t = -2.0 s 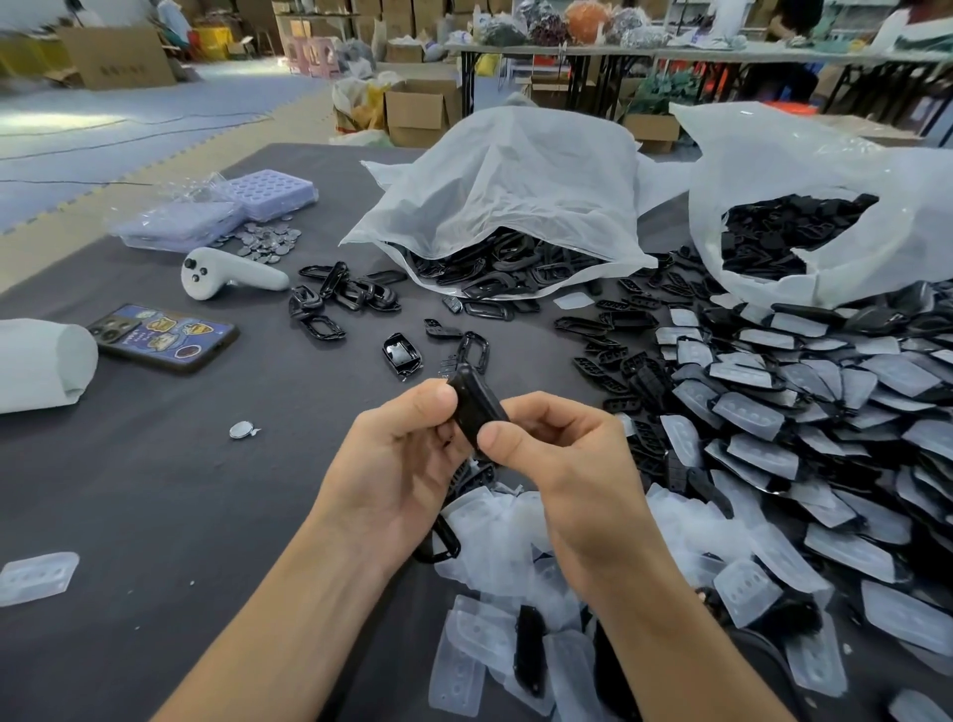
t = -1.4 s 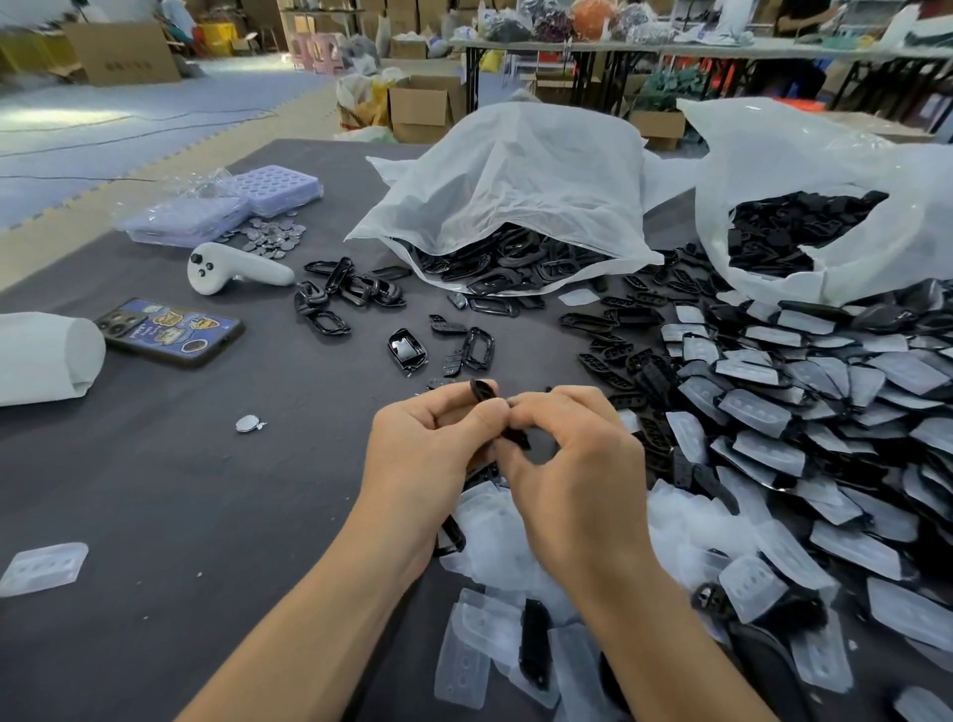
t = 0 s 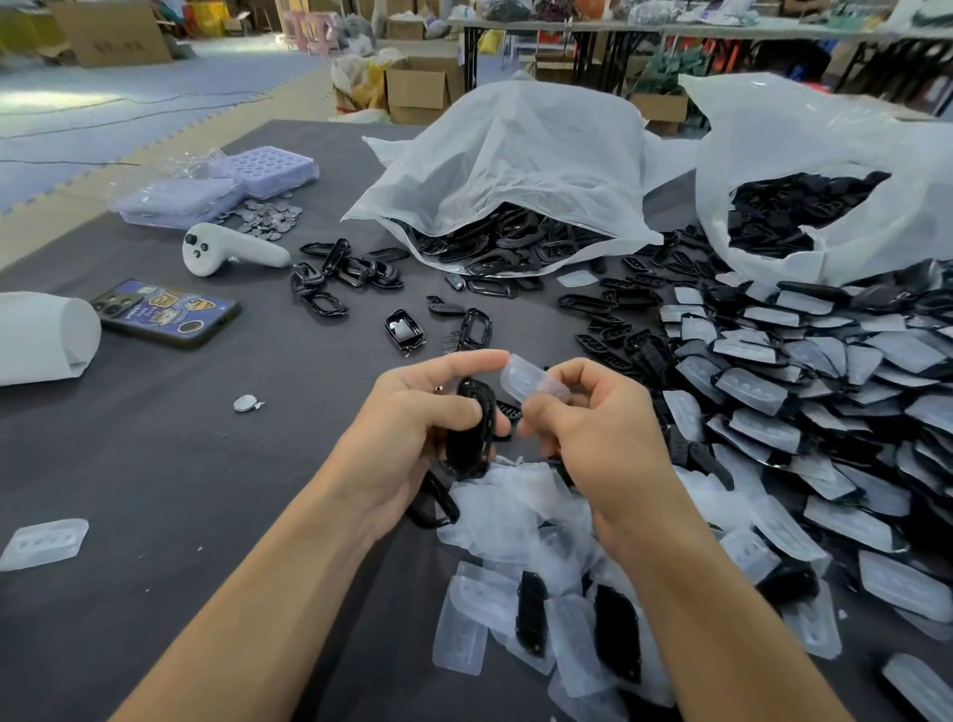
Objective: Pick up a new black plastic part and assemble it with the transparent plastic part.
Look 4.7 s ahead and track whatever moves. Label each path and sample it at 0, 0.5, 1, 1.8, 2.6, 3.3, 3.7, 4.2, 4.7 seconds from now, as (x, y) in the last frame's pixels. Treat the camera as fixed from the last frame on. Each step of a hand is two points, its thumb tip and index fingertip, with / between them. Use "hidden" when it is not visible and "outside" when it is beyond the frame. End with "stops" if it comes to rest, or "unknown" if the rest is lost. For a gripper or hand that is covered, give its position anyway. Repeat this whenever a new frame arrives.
black plastic key fob frame: (471, 427) (476, 416) (471, 410) (510, 412) (524, 415) (509, 408) (514, 417) (516, 411) (508, 410)
translucent plastic pad: (532, 381) (517, 402) (522, 395) (514, 406) (522, 414) (508, 406) stops
left hand: (480, 420)/(512, 365) (483, 405)/(500, 385) (466, 399)/(491, 372) (516, 395)/(525, 363) (508, 411)/(534, 378) (484, 409)/(516, 378) (487, 409)/(517, 401) (489, 397)/(510, 384) (497, 393)/(507, 389)
right hand: (527, 410)/(535, 404) (523, 378)/(519, 392) (521, 414)/(517, 401) (500, 390)/(502, 384) (502, 394)/(535, 396) (510, 411)/(518, 401) (516, 420)/(519, 401) (519, 410)/(514, 396) (530, 403)/(502, 395)

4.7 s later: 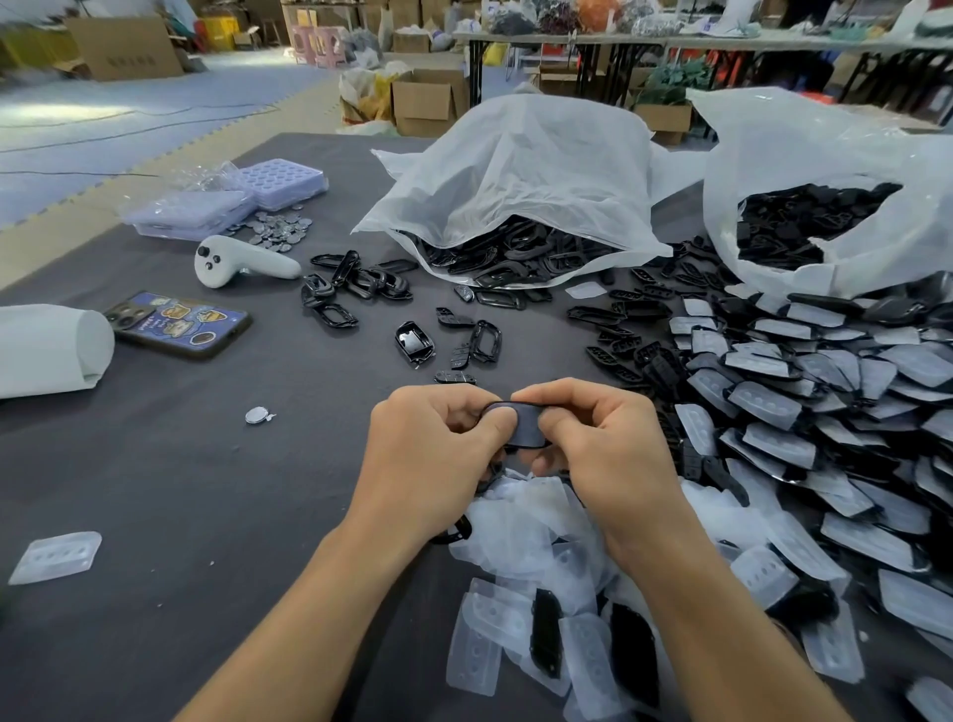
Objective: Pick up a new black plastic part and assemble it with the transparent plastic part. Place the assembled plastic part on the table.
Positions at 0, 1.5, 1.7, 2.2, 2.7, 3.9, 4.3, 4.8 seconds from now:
black plastic key fob frame: (485, 341) (485, 341) (482, 342) (437, 362) (392, 365) (527, 420) (536, 422) (540, 445)
black button insert: hidden hidden hidden hidden hidden (571, 407) (540, 416) (536, 430)
left hand: (509, 407)/(519, 403) (430, 369)/(435, 347) (426, 370)/(432, 349) (427, 343)/(449, 355) (394, 371)/(396, 353) (514, 414)/(529, 383) (525, 417)/(544, 391) (518, 453)/(556, 432)
right hand: (541, 417)/(513, 409) (544, 388)/(553, 346) (489, 375)/(488, 349) (453, 365)/(436, 360) (468, 399)/(450, 395) (562, 404)/(569, 413) (538, 421)/(549, 412) (533, 439)/(557, 434)

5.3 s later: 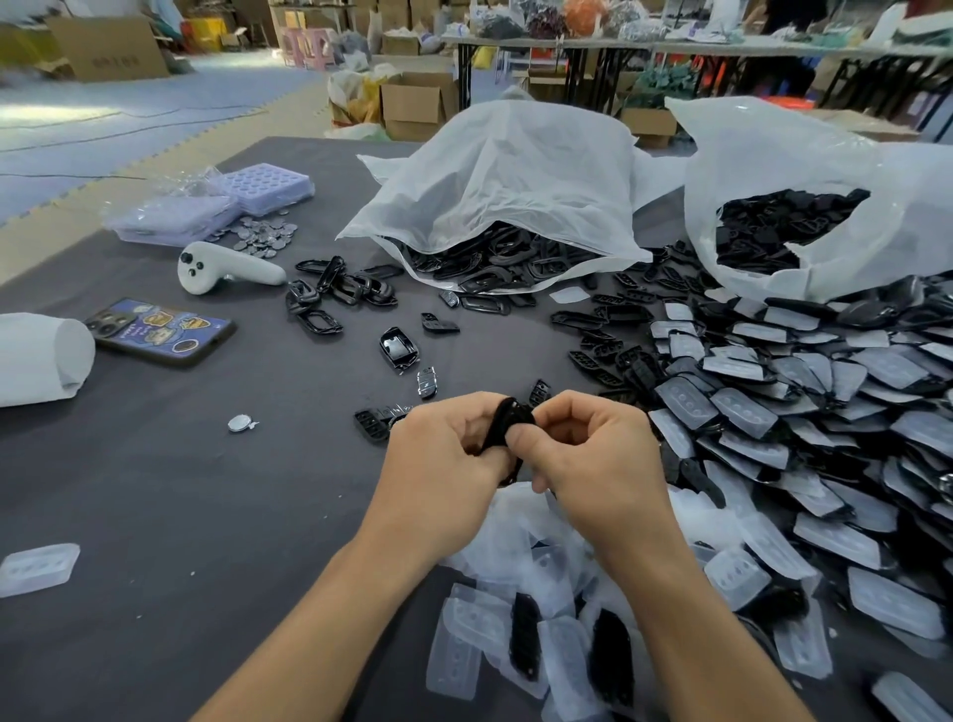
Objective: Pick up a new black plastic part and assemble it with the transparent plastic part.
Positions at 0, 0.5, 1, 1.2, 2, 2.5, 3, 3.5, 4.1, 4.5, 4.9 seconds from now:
black plastic key fob frame: (506, 433) (461, 428) (479, 430) (490, 434) (485, 424) (492, 412) (518, 410) (517, 415) (497, 401) (499, 417) (509, 409)
black button insert: (509, 424) (461, 419) (476, 421) (487, 425) (483, 415) hidden hidden hidden hidden hidden hidden
translucent plastic pad: hidden hidden (526, 437) (524, 437) (517, 429) (511, 428) (518, 414) (515, 406) (496, 398) (498, 416) (505, 408)
left hand: (502, 454)/(536, 428) (455, 446)/(482, 398) (484, 447)/(509, 388) (491, 447)/(520, 410) (487, 431)/(514, 399) (527, 426)/(515, 384) (541, 455)/(551, 386) (522, 425)/(547, 398) (493, 417)/(521, 382) (471, 404)/(481, 388) (476, 409)/(482, 398)
right hand: (510, 431)/(521, 438) (505, 486)/(507, 489) (522, 423)/(529, 423) (518, 424)/(527, 428) (508, 429)/(522, 446) (512, 416)/(513, 421) (519, 403)/(526, 404) (518, 396)/(531, 409) (501, 415)/(505, 420) (508, 420)/(510, 415) (500, 421)/(506, 409)

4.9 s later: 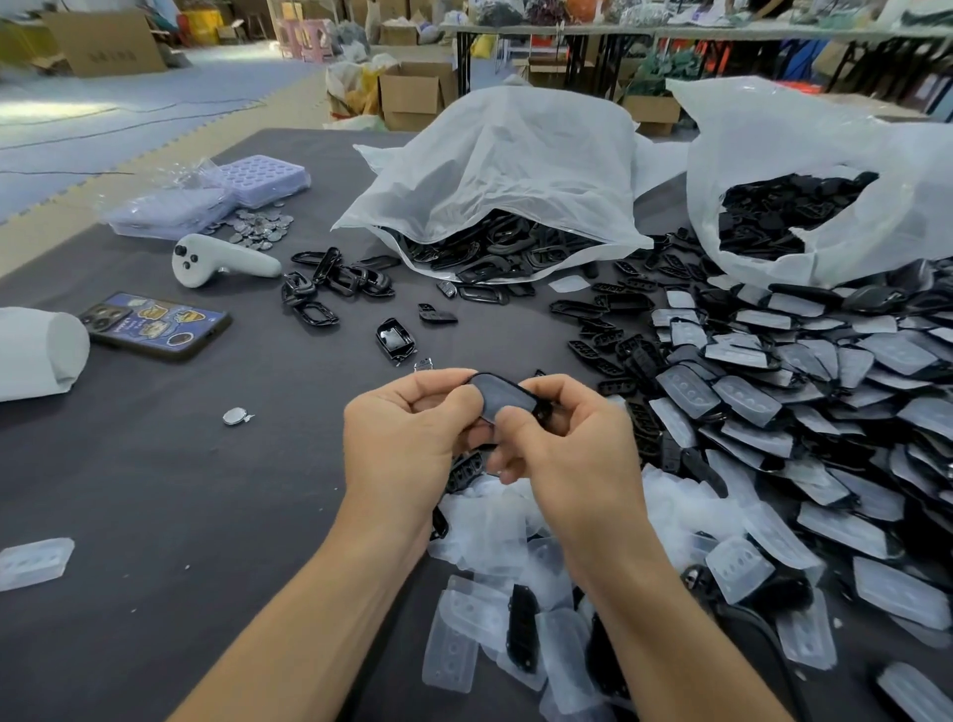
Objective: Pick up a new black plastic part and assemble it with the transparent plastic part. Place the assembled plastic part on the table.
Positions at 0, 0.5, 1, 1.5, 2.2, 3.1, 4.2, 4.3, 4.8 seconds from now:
black plastic key fob frame: (506, 400) (514, 405) (515, 416) (515, 422) (515, 421) hidden (605, 366) stops
translucent plastic pad: (503, 399) (511, 405) (511, 416) (511, 422) (509, 421) hidden (605, 362) stops
black plastic key fob frame: (316, 314) (316, 314) (316, 314) (316, 314) (316, 314) (316, 314) (335, 382) (379, 384) (495, 395)
left hand: (474, 400)/(480, 389) (491, 409)/(498, 390) (492, 418)/(510, 388) (476, 414)/(497, 401) (471, 414)/(495, 409) (330, 342)/(339, 321) (368, 359)/(383, 345) (395, 394)/(403, 357) (481, 428)/(492, 401)
right hand: (498, 413)/(504, 401) (512, 419)/(527, 382) (521, 404)/(527, 435) (516, 416)/(506, 420) (513, 421)/(507, 404) (525, 332)/(508, 300) (500, 401)/(488, 413) (520, 414)/(512, 421) (520, 416)/(521, 421)

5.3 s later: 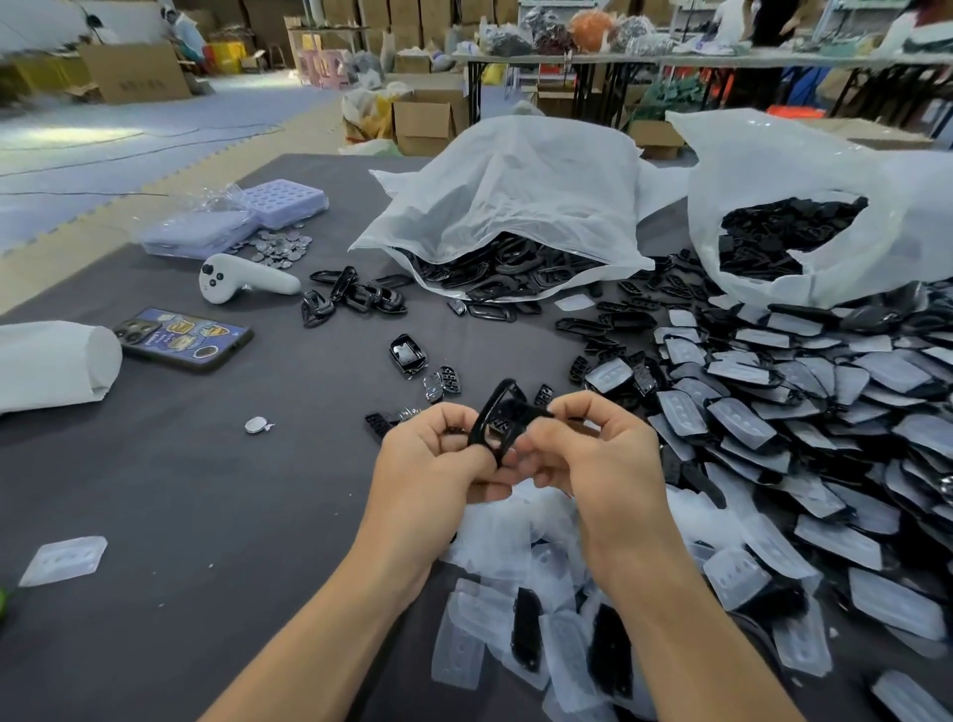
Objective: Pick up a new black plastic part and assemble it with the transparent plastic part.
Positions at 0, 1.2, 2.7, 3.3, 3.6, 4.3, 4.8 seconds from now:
black plastic key fob frame: (496, 420) (504, 436) (495, 453) (493, 449) (505, 450) (446, 417) (465, 431)
black button insert: (512, 420) (513, 420) (497, 449) (494, 446) (506, 445) (452, 418) (468, 430)
left hand: (487, 465)/(498, 446) (493, 434)/(501, 396) (473, 456)/(502, 436) (480, 433)/(479, 406) (493, 444)/(500, 431) (441, 410)/(458, 406) (469, 418)/(471, 398)
right hand: (528, 435)/(542, 427) (523, 431)/(523, 421) (506, 423)/(506, 435) (505, 438)/(504, 445) (518, 439)/(516, 440) (471, 514)/(500, 492) (527, 449)/(528, 451)

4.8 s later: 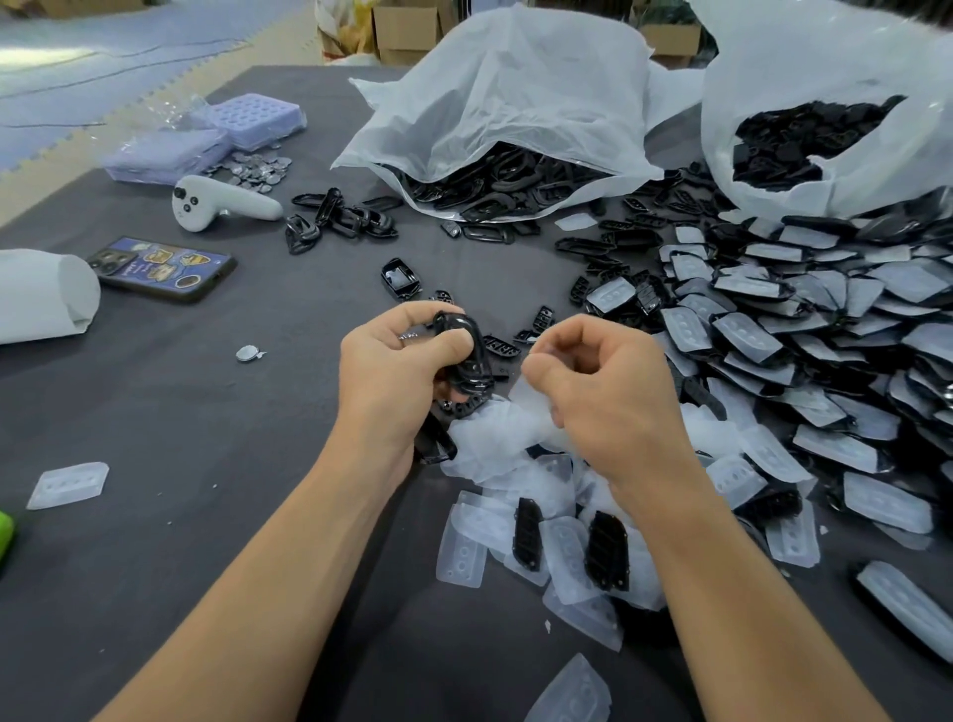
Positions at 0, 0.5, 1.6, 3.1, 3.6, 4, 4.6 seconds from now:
black plastic key fob frame: (463, 353) (503, 395) (502, 376) (513, 368) (513, 379) (512, 376) (515, 365)
black button insert: (466, 353) (505, 392) (503, 375) hidden hidden hidden hidden
translucent plastic pad: (530, 395) (544, 354) (563, 335) (510, 359) (511, 376) (510, 375) (513, 365)
left hand: (467, 341)/(468, 318) (512, 380)/(527, 352) (499, 364)/(511, 345) (501, 379)/(518, 334) (496, 364)/(517, 353) (463, 347)/(500, 347) (493, 361)/(502, 340)
right hand: (527, 369)/(528, 370) (533, 355)/(519, 352) (576, 323)/(580, 311) (517, 356)/(526, 350) (512, 367)/(521, 369) (522, 373)/(518, 368) (527, 364)/(520, 350)

